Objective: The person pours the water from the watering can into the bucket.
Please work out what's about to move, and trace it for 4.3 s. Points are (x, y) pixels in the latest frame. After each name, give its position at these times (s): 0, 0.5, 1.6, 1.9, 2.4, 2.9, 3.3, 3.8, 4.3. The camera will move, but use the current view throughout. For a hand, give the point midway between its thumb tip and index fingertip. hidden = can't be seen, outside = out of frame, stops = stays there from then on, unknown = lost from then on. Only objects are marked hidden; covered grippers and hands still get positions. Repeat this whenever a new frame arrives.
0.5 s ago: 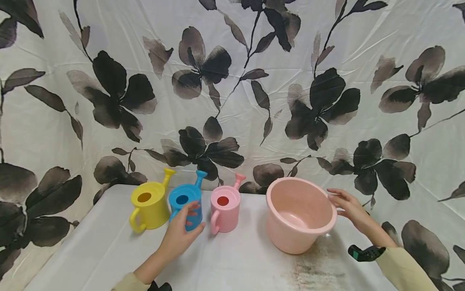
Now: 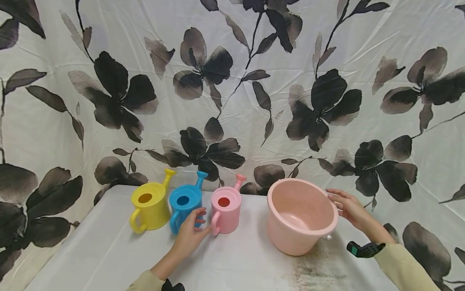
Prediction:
left hand: (204, 215) (212, 214) (209, 214) (207, 213) (208, 212) (207, 212) (205, 213) (203, 207) (203, 201)

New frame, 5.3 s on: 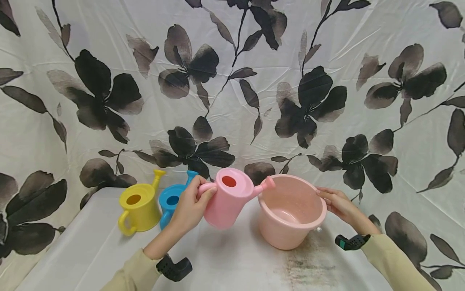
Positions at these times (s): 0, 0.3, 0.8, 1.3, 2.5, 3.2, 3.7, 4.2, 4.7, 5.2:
pink watering can: (228, 199) (231, 196) (235, 191) (237, 187) (243, 185) (245, 186) (246, 187) (248, 184) stops
left hand: (208, 187) (212, 183) (217, 176) (222, 172) (231, 168) (234, 169) (235, 170) (237, 168) stops

